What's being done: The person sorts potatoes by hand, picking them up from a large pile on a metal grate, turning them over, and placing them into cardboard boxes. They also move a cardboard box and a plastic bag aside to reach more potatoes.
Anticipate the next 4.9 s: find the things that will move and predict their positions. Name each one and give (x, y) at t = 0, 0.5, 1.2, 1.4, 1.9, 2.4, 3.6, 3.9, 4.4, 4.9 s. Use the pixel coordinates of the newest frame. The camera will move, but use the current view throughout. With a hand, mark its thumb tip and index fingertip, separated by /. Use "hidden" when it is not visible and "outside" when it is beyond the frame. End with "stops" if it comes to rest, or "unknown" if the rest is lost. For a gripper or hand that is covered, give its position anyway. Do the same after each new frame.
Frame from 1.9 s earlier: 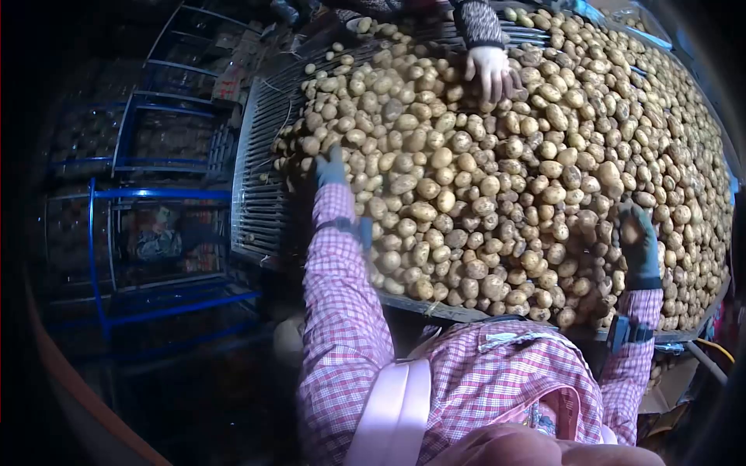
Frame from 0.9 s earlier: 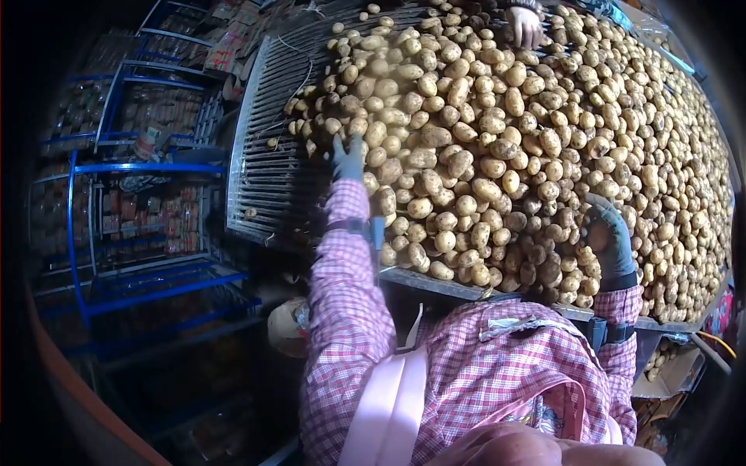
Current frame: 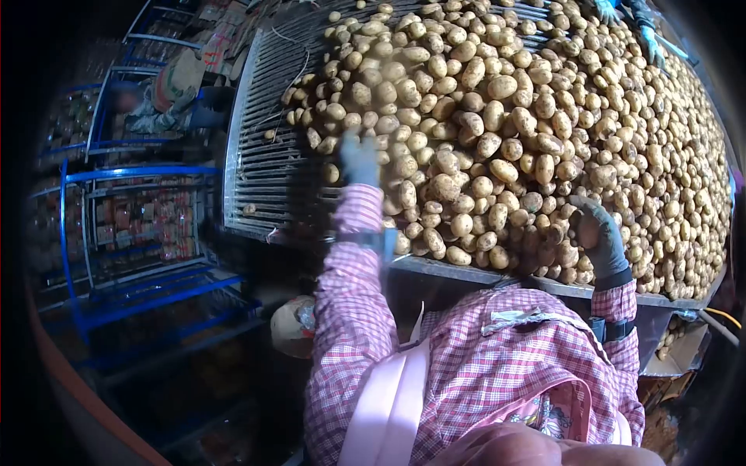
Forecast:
oval yellow potato: (587, 232) (565, 227) (620, 293) (642, 334) (643, 380) (628, 414) hidden hidden hidden hidden
large oblong potato: hidden (400, 119) (631, 263) (653, 307) (658, 370) (641, 410) hidden hidden hidden hidden
left hand: (377, 137)/(369, 123) (390, 128)/(394, 115) (640, 260)/(643, 245) (663, 294)/(664, 288) (662, 281)/(660, 280) (643, 257)/(638, 253) (564, 222)/(568, 214) (542, 138)/(540, 127) (551, 188)/(556, 168) (527, 120)/(514, 102)
right hand: (597, 209)/(577, 202) (573, 195)/(549, 195) (642, 269)/(623, 253) (662, 316)/(649, 294) (659, 380)/(657, 363) (643, 416)/(639, 408) (701, 325)/(703, 316) (689, 257)/(685, 245) (598, 127)/(601, 123) (630, 193)/(618, 186)

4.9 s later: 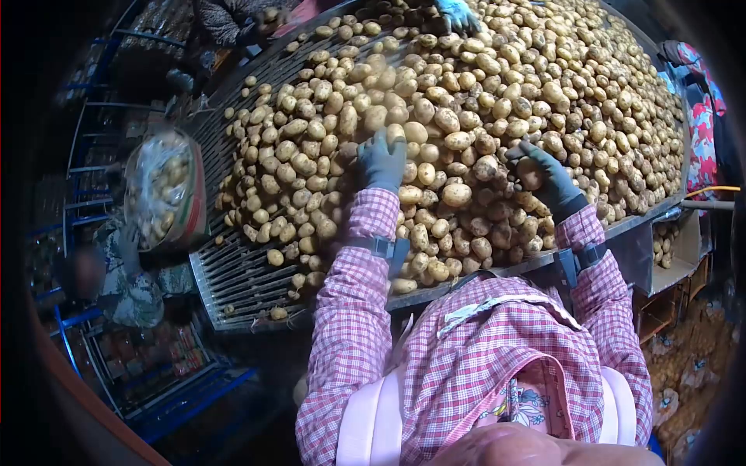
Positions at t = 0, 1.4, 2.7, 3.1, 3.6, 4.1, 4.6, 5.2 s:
brownish oval potato: (529, 174) (647, 294) hidden hidden hidden hidden hidden hidden
round yellow potato: hidden (657, 272) (648, 268) (643, 295) (635, 325) hidden hidden hidden
left hand: (401, 141)/(385, 130) (595, 211)/(598, 203) (614, 234)/(617, 226) (633, 272)/(640, 254) (611, 254)/(614, 243) (521, 191)/(523, 179) (500, 211)/(487, 177) (565, 169)/(558, 141)
right hand: (530, 151)/(514, 152) (663, 280)/(650, 267) (659, 253)/(652, 244) (644, 263)/(637, 254) (643, 321)/(639, 316) (636, 327)/(635, 320) (634, 239)/(624, 234) (591, 207)/(588, 189)

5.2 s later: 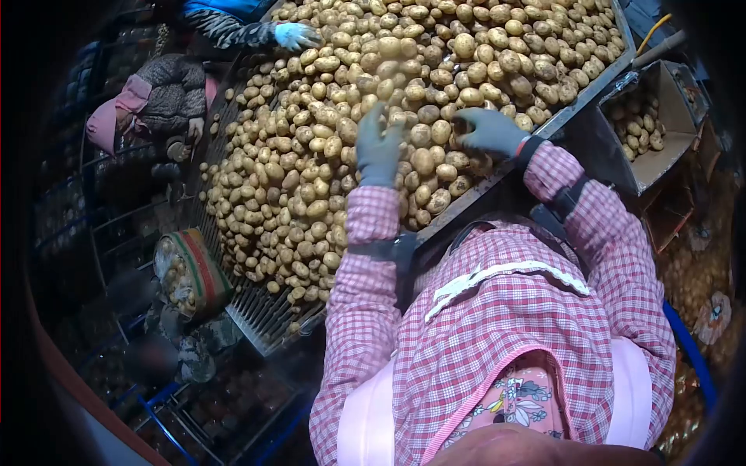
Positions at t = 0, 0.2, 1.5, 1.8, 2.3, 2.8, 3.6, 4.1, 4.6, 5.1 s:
small spotted potato: hidden hidden (442, 133) (455, 135) (522, 143) (643, 203) (665, 203) (671, 214) (667, 224) (654, 230)
left hand: (400, 124)/(382, 102) (354, 174)/(346, 161) (407, 142)/(414, 125) (453, 140)/(456, 119) (507, 151)/(507, 143) (375, 77)/(347, 65) (482, 85)/(473, 64) (478, 86)/(467, 69) stops
right hand: (464, 138)/(456, 120) (456, 128)/(445, 115) (462, 99)/(431, 107) (491, 107)/(462, 105) (520, 135)/(510, 133) (661, 190)/(634, 183) (677, 202)/(661, 194) (679, 219)/(676, 203) (681, 226)/(670, 207) (670, 227)/(658, 217)

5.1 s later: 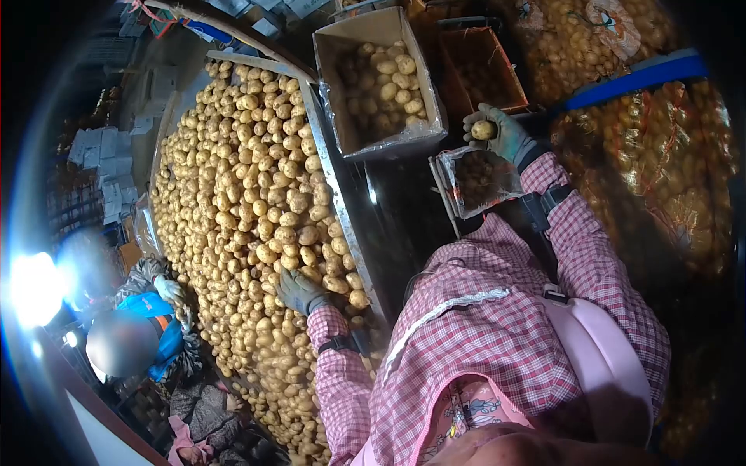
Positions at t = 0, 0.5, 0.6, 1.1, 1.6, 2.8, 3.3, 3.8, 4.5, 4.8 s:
small spotted potato: (483, 130) (490, 145) (490, 129) hidden hidden hidden hidden hidden hidden hidden
long tan potato: hidden hidden hidden hidden hidden (316, 343) (329, 338) (312, 312) (404, 148) (451, 55)
pale yellow potato: hidden hidden hidden hidden hidden hidden hidden (307, 327) (385, 170) (429, 73)
left hand: (298, 275)/(284, 269) (297, 276)/(282, 269) (297, 276)/(283, 268) (299, 270)/(290, 271) (301, 309)/(282, 310) (294, 381)/(285, 375) (248, 347)/(249, 342) (302, 337)/(292, 319) (330, 311)/(335, 294) (331, 345)/(337, 332)
right hand: (485, 105)/(470, 120) (486, 117)/(475, 134) (485, 100)/(474, 115) (450, 75)/(436, 86) (331, 192)/(328, 206) (300, 342)/(303, 339) (322, 342)/(321, 331) (296, 299)/(294, 318) (411, 126)/(381, 148) (428, 87)/(429, 60)

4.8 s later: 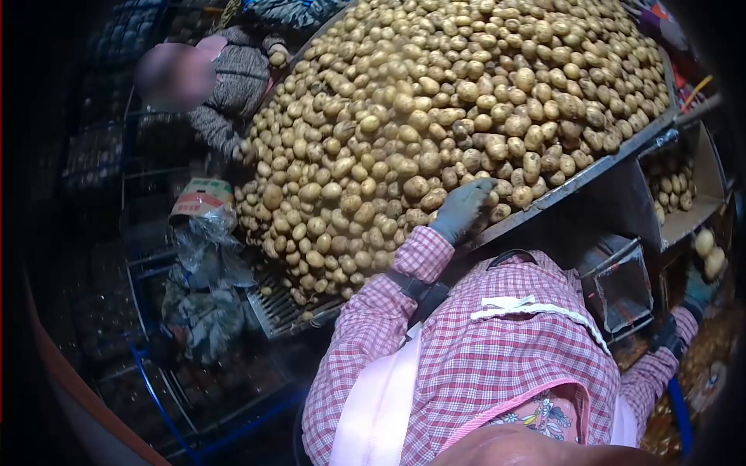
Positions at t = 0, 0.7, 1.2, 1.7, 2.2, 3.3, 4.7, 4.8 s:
oblong brown potato: hidden hidden (405, 196) (423, 216) (511, 225) hidden hidden hidden
large yellow potato: hidden hidden hidden hidden hidden hidden (342, 189) (373, 201)
left hand: (488, 185)/(493, 185) (350, 167)/(336, 161) (281, 195)/(263, 189) (288, 194)/(266, 189) (470, 174)/(485, 158) (519, 221)/(520, 207) (332, 191)/(339, 170) (364, 204)/(368, 177)
right hand: (696, 242)/(710, 243) (513, 122)/(498, 121) (394, 176)/(388, 184) (410, 194)/(405, 203) (500, 186)/(482, 190) (683, 201)/(676, 185) (376, 198)/(370, 202) (380, 202)/(375, 208)

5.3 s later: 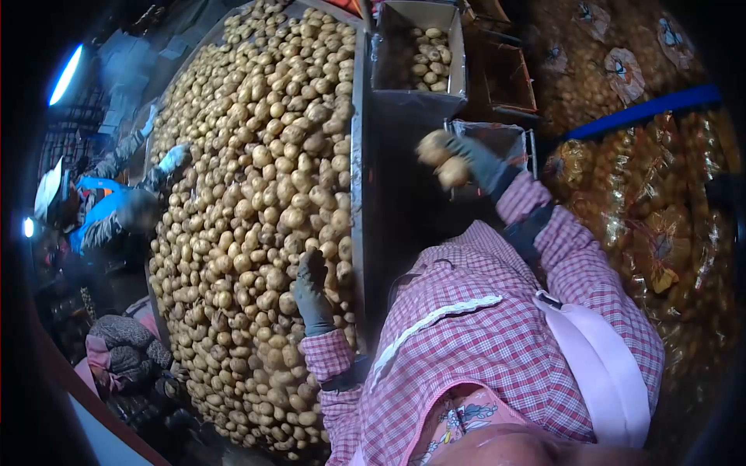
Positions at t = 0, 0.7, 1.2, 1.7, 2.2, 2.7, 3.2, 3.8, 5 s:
speckled brown potato: hidden hidden hidden (298, 366) (299, 383) (314, 364) (340, 331) (430, 233) (535, 81)
yellow potato: hidden hidden hidden hidden hidden hidden (305, 323) hidden (531, 60)
left hand: (309, 266)/(312, 249) (352, 298)/(349, 290) (283, 396)/(271, 408) (269, 418)/(260, 426) (255, 394)/(243, 396) (221, 374)/(217, 373) (294, 329)/(284, 312) (400, 203)/(396, 193) (302, 276)/(300, 271)
right hand: (437, 137)/(425, 149) (377, 125)/(365, 127) (294, 337)/(296, 337) (276, 361)/(283, 366) (291, 385)/(285, 384) (291, 361)/(288, 359) (304, 321)/(309, 329) (411, 228)/(402, 216) (534, 55)/(524, 60)

